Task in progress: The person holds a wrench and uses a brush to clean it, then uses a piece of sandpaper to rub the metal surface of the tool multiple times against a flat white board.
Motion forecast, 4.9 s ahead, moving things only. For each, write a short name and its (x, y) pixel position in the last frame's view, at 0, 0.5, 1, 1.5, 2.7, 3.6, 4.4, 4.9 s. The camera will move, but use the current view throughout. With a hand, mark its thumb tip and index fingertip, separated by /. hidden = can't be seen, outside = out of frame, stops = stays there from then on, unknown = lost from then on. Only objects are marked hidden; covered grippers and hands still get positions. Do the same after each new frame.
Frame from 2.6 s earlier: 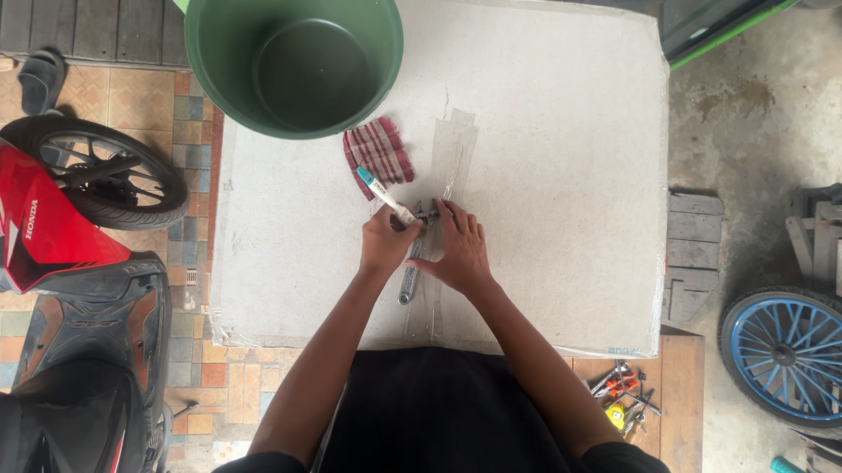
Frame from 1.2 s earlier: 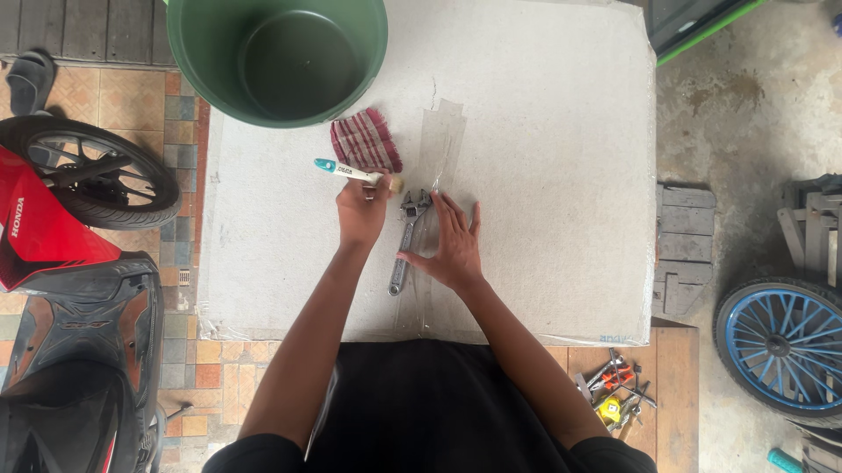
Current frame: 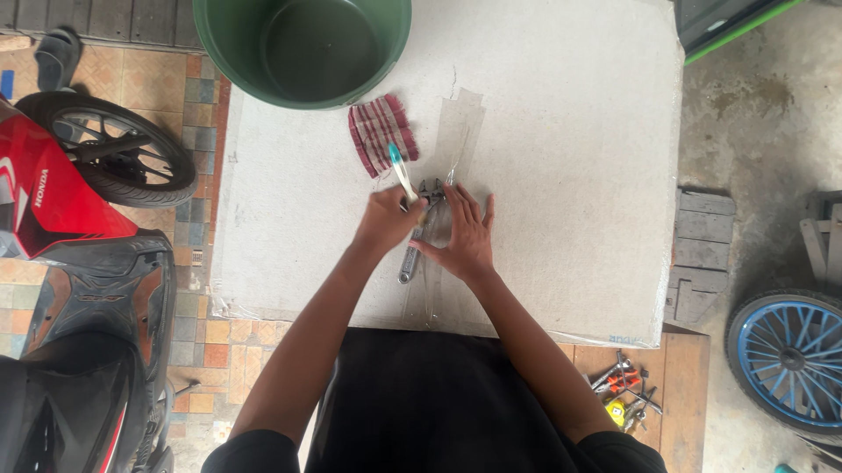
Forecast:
white paintbrush with teal tip: (405, 181) (409, 172) (420, 175) (457, 223) (446, 312) (455, 272) (455, 231) (444, 282)
left hand: (422, 202)/(415, 207) (424, 194)/(413, 202) (430, 181)/(416, 188) (398, 251)/(398, 226) (414, 212)/(425, 184) (412, 211)/(420, 181) stops
right hand: (408, 249)/(445, 185) (408, 248)/(446, 185) (414, 239)/(447, 181) (436, 218)/(432, 201) (429, 307)/(426, 293) (429, 259)/(424, 257) (431, 223)/(427, 213) (419, 276)/(418, 276)

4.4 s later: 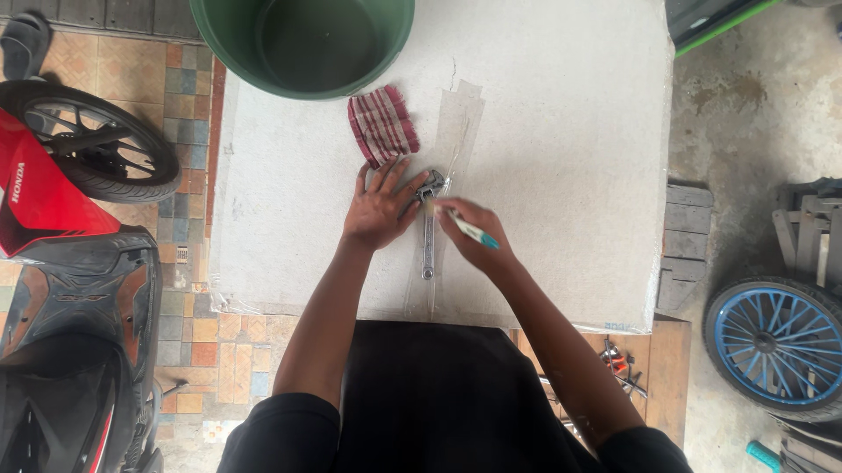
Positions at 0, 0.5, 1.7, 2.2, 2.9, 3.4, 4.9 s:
silver adjustable wrench: (429, 223) (427, 223) (432, 224) (431, 222) (425, 228) (429, 230) (401, 242)
white paintbrush with teal tip: (463, 226) (454, 276) (464, 292) (464, 260) (512, 170) stops
red plaid cloth: (383, 124) (383, 124) (383, 124) (383, 124) (383, 124) (381, 135) (410, 239)
left hand: (419, 206)/(426, 174) (419, 204)/(425, 172) (421, 204)/(427, 171) (420, 204)/(428, 171) (392, 174)/(387, 152) (382, 179)/(377, 157) (395, 267)/(402, 264)
right hand: (440, 218)/(435, 208) (429, 271)/(426, 270) (435, 282)/(433, 281) (438, 246)/(434, 242) (498, 200)/(535, 191) (423, 235)/(440, 238) (426, 236)/(441, 212)

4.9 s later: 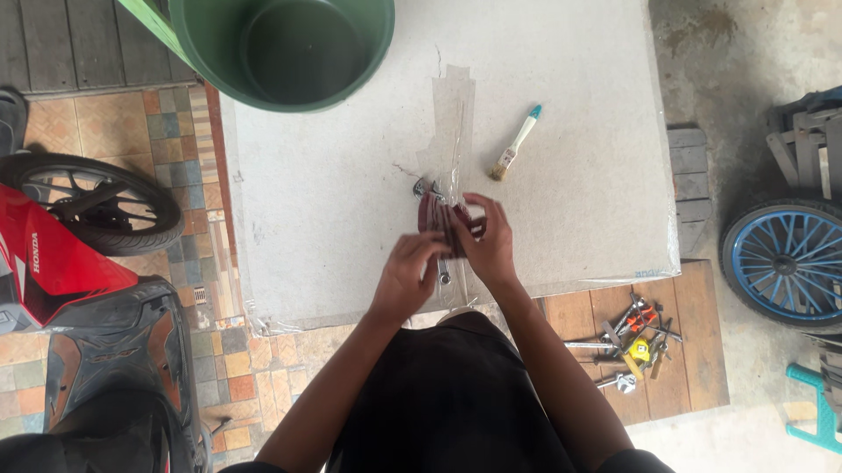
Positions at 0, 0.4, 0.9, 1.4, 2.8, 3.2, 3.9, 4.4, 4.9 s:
red plaid cloth: (445, 226) (447, 236) (436, 216) (422, 195) (427, 168) (415, 160) (404, 177) (403, 183) (400, 183)
left hand: (436, 256)/(443, 252) (428, 268)/(434, 257) (439, 240)/(441, 226) (456, 268)/(418, 227) (459, 263)/(436, 222) (448, 269)/(431, 231) (444, 266)/(424, 229) stops
right hand: (456, 221)/(466, 195) (461, 251)/(453, 229) (443, 238)/(438, 225) (434, 204)/(415, 190) (437, 163)/(427, 161) (422, 175)/(412, 164) (420, 171)/(412, 167) (419, 180)/(411, 167) (409, 181)/(403, 176)

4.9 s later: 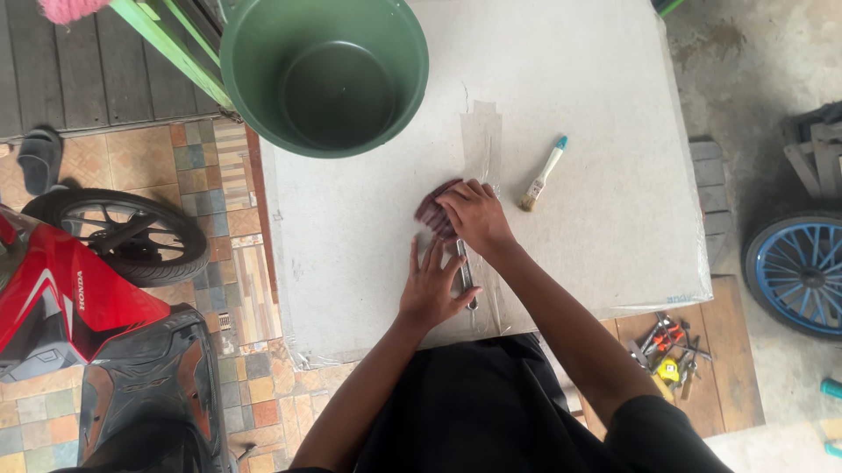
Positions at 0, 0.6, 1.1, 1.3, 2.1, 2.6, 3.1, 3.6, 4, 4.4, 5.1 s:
silver adjustable wrench: (463, 258) (465, 254) (463, 252) (464, 251) (464, 250) (461, 252) (462, 249) (461, 247) (463, 246) (463, 245) (459, 239)
red plaid cloth: (442, 209) (485, 208) (480, 222) (488, 226) (468, 197) (470, 196) (472, 210) (472, 202) (471, 204) (474, 202) (464, 183)
left hand: (482, 291)/(462, 256) (483, 285)/(458, 237) (482, 284)/(455, 236) (481, 282)/(456, 234) (481, 280)/(457, 230) (480, 279)/(453, 229) stops
right hand: (448, 205)/(443, 201) (500, 193)/(498, 189) (476, 233)/(480, 216) (501, 214)/(484, 211) (467, 225)/(463, 194) (452, 228)/(458, 193) (474, 229)/(464, 214) (467, 222)/(460, 204) (469, 228)/(462, 208) (473, 224)/(467, 204) (462, 208)/(456, 188)

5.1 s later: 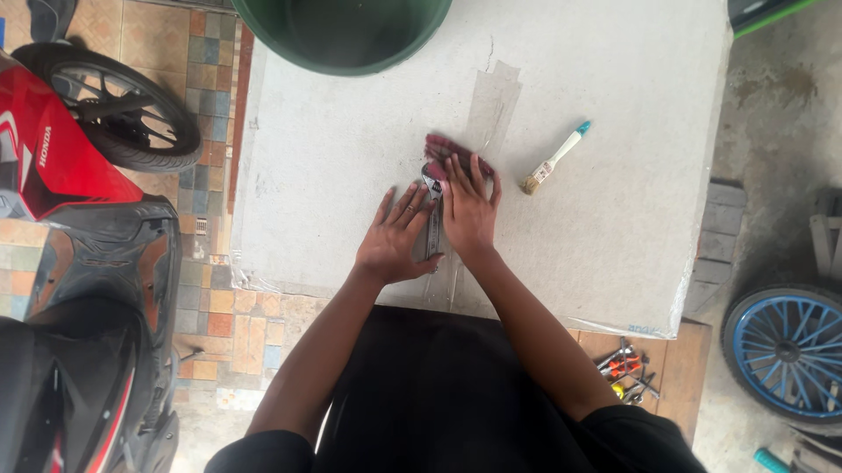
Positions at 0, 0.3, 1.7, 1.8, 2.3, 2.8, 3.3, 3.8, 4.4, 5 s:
silver adjustable wrench: (433, 217) (436, 219) (447, 217) stops
red plaid cloth: (458, 162) (458, 167) (506, 196) (462, 185) (463, 242) (491, 203) (473, 255) (465, 224) (451, 239) (459, 238)
left hand: (441, 262)/(430, 199) (441, 263)/(432, 201) (439, 236)/(436, 170) (440, 234)/(433, 169) (428, 217)/(434, 168) stops
right hand: (447, 187)/(450, 164) (447, 190)/(449, 167) (516, 219)/(508, 195) (462, 211)/(459, 187) (449, 271)/(447, 244) (495, 209)/(480, 213) (465, 270)/(454, 247) (449, 256)/(444, 236) (449, 259)/(443, 238) (455, 259)/(448, 230)

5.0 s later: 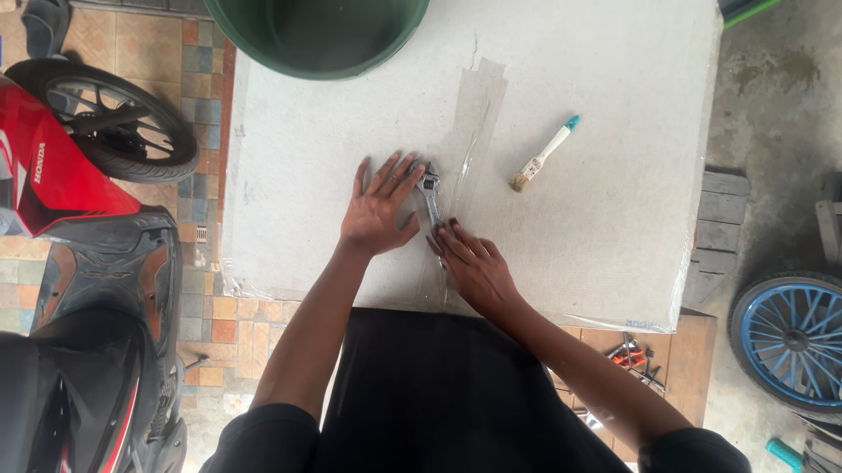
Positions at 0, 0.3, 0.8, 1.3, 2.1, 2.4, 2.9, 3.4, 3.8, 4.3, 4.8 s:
silver adjustable wrench: (434, 213) (432, 218) (430, 212) (428, 206) (424, 207) (425, 205) (409, 188) (409, 196) (420, 217) (433, 236) (429, 235)
red plaid cloth: (446, 236) (435, 194) (433, 191) (437, 238) (457, 274) (504, 240) (491, 237) (500, 237) (502, 202) (452, 188) (448, 189)
left hand: (414, 217)/(419, 166) (416, 217)/(419, 166) (411, 216)/(415, 163) (410, 212)/(416, 161) (434, 207)/(411, 159) (431, 203)/(400, 165) (418, 191)/(412, 171) (410, 198)/(409, 191) (419, 222)/(410, 211) (433, 246)/(424, 204) (433, 243)/(423, 202)
right hand: (442, 257)/(434, 229) (435, 226)/(423, 198) (430, 222)/(421, 197) (440, 266)/(426, 239) (475, 266)/(453, 273) (538, 235)/(509, 218) (507, 226)/(494, 217) (519, 231)/(501, 218) (514, 199)/(506, 185) (436, 218)/(438, 188) (441, 220)/(444, 190)

